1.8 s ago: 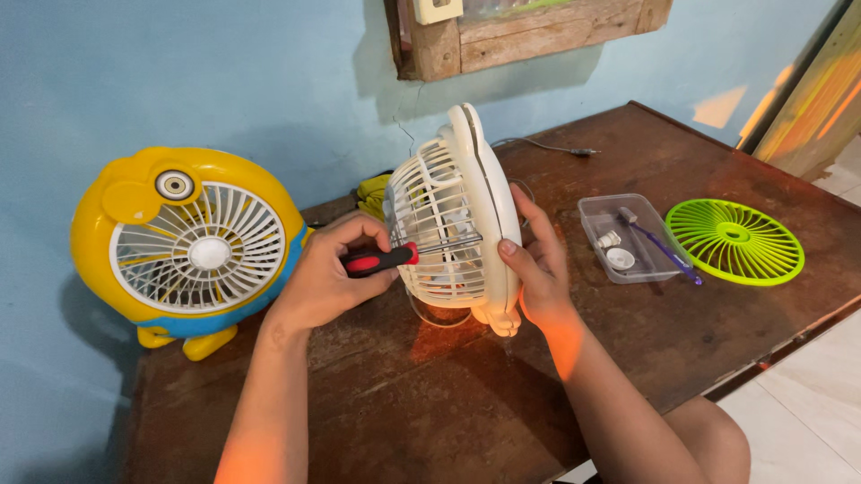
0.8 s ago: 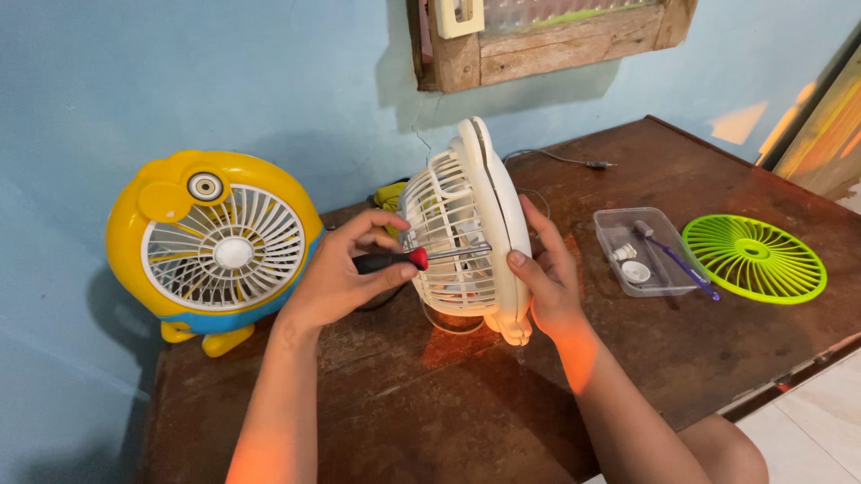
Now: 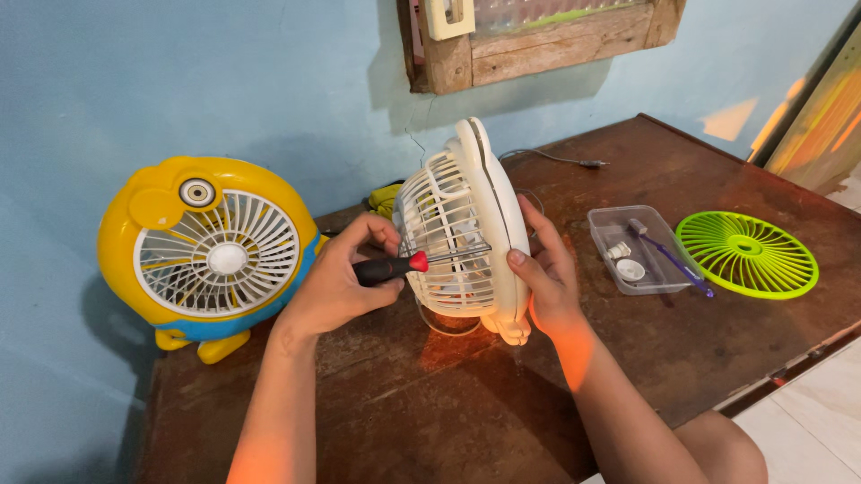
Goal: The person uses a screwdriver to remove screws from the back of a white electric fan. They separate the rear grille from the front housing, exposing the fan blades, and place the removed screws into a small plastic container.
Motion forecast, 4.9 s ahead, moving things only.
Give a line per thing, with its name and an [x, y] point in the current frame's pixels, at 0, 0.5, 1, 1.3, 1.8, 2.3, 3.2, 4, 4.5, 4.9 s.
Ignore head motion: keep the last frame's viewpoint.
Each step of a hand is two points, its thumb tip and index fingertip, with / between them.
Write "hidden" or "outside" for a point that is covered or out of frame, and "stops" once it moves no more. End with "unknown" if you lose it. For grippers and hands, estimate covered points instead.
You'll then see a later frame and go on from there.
white spoked fan front housing: [509, 229] [511, 228] [509, 226] [514, 226] [525, 224] [505, 228] [506, 224] [497, 229] [492, 238] [494, 239]
red and black screwdriver: [409, 263] [411, 256] [414, 269] [416, 256] [424, 255] [408, 270] [411, 287] [449, 320] [442, 329] [443, 342]
left hand: [401, 288]/[396, 243] [399, 273]/[401, 250] [418, 295]/[407, 257] [404, 255]/[403, 249] [423, 266]/[417, 246] [409, 294]/[406, 258] [415, 305]/[418, 263] [473, 304]/[438, 301] [466, 312]/[435, 308] [465, 321]/[434, 316]
right hand: [513, 255]/[518, 203] [514, 252]/[521, 198] [514, 252]/[522, 200] [517, 251]/[525, 201] [526, 248]/[535, 201] [507, 253]/[515, 203] [521, 251]/[516, 202] [502, 252]/[504, 200] [501, 237]/[491, 217] [493, 239]/[476, 241]

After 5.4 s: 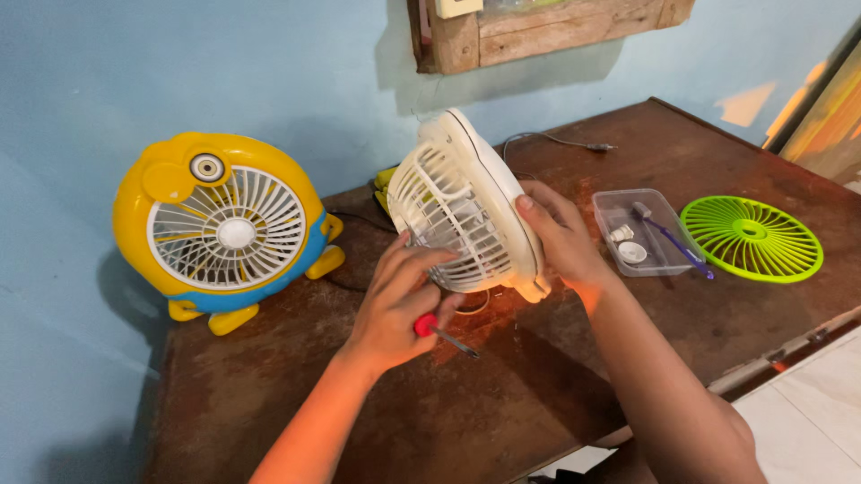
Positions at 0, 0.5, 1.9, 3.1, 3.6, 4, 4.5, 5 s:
white fan body with rear grille and blades: [457, 212] [465, 206] [500, 222] [466, 215] [479, 228] [481, 222] [489, 220] [473, 220]
white spoked fan front housing: [509, 195] [489, 141] [465, 211] [421, 219] [431, 226] [434, 222] [439, 218] [427, 216]
red and black screwdriver: [430, 327] [356, 265] [401, 296] [379, 334] [534, 283] [543, 260] [531, 262] [517, 257]
left hand: [454, 303]/[427, 311] [387, 237]/[360, 265] [450, 294]/[417, 300] [420, 306]/[415, 310] [436, 278]/[410, 235] [454, 263]/[415, 205] [440, 268]/[421, 202] [434, 262]/[411, 202]
right hand: [519, 202]/[503, 192] [537, 231]/[538, 173] [540, 149]/[546, 118] [464, 316]/[463, 286] [545, 295]/[527, 282] [558, 268]/[551, 256] [545, 272]/[533, 268] [512, 278]/[527, 251]

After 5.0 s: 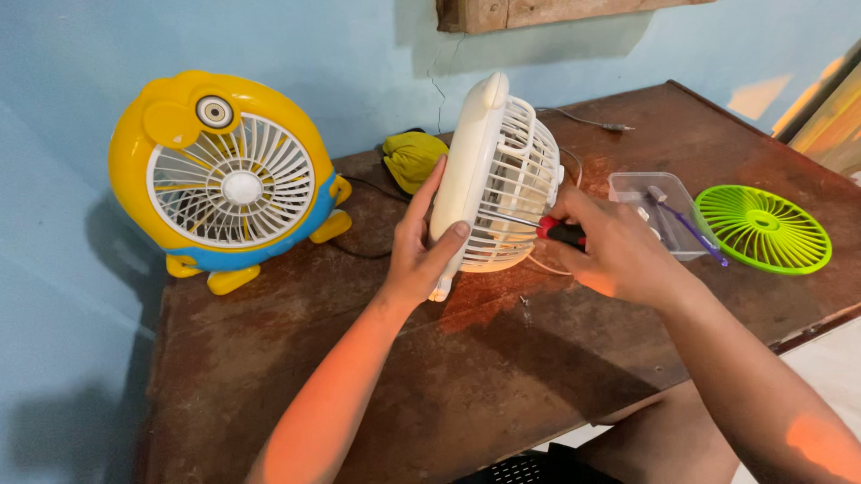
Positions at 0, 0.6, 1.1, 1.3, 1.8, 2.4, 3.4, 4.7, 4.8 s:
left hand: [465, 227]/[442, 162] [471, 229]/[445, 161] [475, 229]/[451, 161] [474, 226]/[450, 162] [477, 236]/[453, 168] [474, 233]/[451, 166] [478, 229]/[452, 162] [482, 238]/[452, 167] [482, 237]/[447, 162]
right hand: [544, 249]/[561, 222] [548, 246]/[557, 219] [567, 237]/[557, 218] [560, 243]/[562, 223] [563, 235]/[558, 215] [550, 234]/[569, 218] [554, 245]/[564, 226] [547, 260]/[567, 225] [552, 258]/[571, 220]

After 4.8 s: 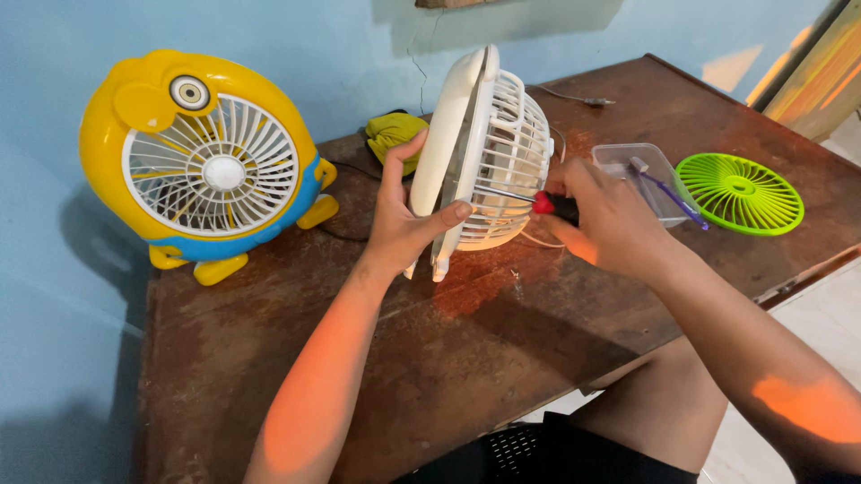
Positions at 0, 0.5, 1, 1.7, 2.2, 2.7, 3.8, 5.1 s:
white fan body with rear grille and blades: [503, 161] [488, 151] [488, 151] [487, 152] [487, 152] [483, 149] [451, 156] [491, 161]
white spoked fan front housing: [440, 148] [418, 134] [414, 128] [414, 136] [430, 126] [420, 133] [454, 68] [550, 129]
red and black screwdriver: [546, 203] [558, 201] [543, 201] [533, 189] [527, 192] [534, 188] [572, 129] [603, 187]
left hand: [466, 208]/[427, 134] [424, 173]/[405, 128] [407, 155]/[398, 116] [399, 195]/[414, 184] [454, 200]/[434, 165] [453, 199]/[433, 172] [350, 157]/[338, 127] [465, 197]/[470, 144]
right hand: [536, 227]/[553, 188] [546, 220]/[566, 183] [528, 217]/[543, 188] [500, 197]/[522, 148] [496, 200]/[514, 159] [504, 196]/[516, 159] [542, 138]/[546, 112] [551, 203]/[560, 192]

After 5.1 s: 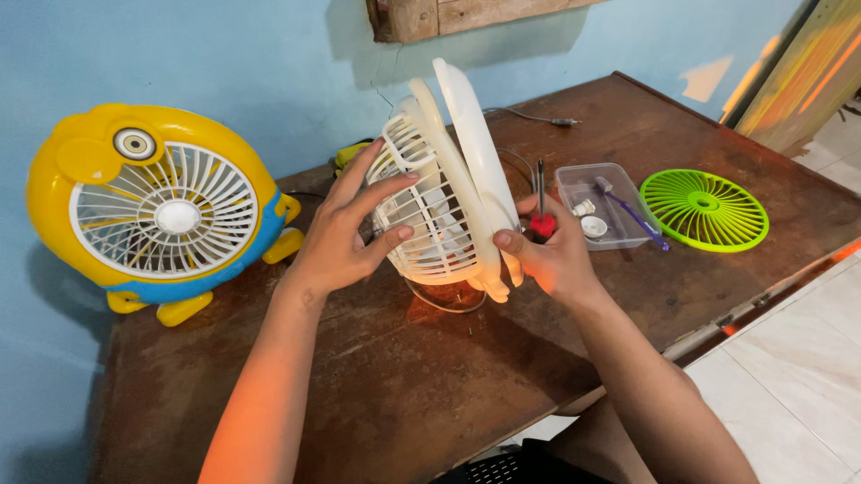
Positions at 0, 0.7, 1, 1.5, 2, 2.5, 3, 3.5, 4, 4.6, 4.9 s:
white fan body with rear grille and blades: [430, 199] [432, 195] [438, 191] [438, 191] [436, 182] [426, 182] [394, 193] [382, 210] [372, 202] [309, 203] [272, 227]
white spoked fan front housing: [482, 168] [563, 164] [559, 161] [549, 159] [507, 150] [498, 174] stops
red and black screwdriver: [542, 221] [560, 209] [568, 204] [610, 214] [574, 199] [545, 230] [518, 265] [533, 280] stops
left hand: [411, 233]/[412, 182] [405, 227]/[409, 178] [415, 229]/[415, 178] [546, 307]/[547, 290] [494, 293]/[498, 282] [488, 292]/[501, 281] [446, 306]/[445, 303] [365, 307]/[364, 309] [311, 299]/[278, 277] [237, 280]/[209, 238] [201, 305]/[173, 264]
right hand: [498, 235]/[510, 223] [530, 215]/[533, 191] [529, 218]/[533, 191] [577, 219]/[580, 183] [549, 190]/[541, 185] [526, 214]/[535, 224] [512, 268]/[517, 259] [469, 261]/[473, 230] [454, 202]/[462, 180] [416, 209]/[415, 182] [392, 224]/[383, 202]

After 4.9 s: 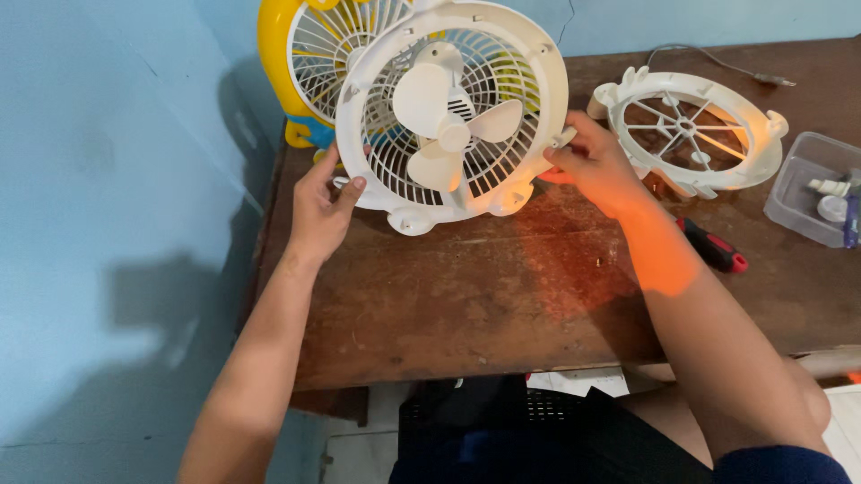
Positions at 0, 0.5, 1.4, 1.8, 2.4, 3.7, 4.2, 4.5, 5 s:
white fan body with rear grille and blades: [452, 118] [445, 127] [453, 129] [442, 136] [428, 130] [455, 119] [430, 108] [422, 107] [446, 113]
left hand: [365, 178]/[351, 134] [353, 189]/[342, 144] [351, 132]/[354, 101] [346, 138]/[350, 107] [345, 138]/[350, 108] [380, 134]/[389, 116] [348, 127]/[348, 100] [350, 130]/[350, 103] [375, 132]/[363, 84]
right hand: [552, 152]/[548, 127] [558, 157]/[543, 150] [353, 138]/[356, 116] [357, 136]/[359, 122] [367, 135]/[356, 121] [412, 139]/[410, 135] [364, 137]/[360, 124] [363, 147]/[366, 143] [392, 158]/[378, 131]

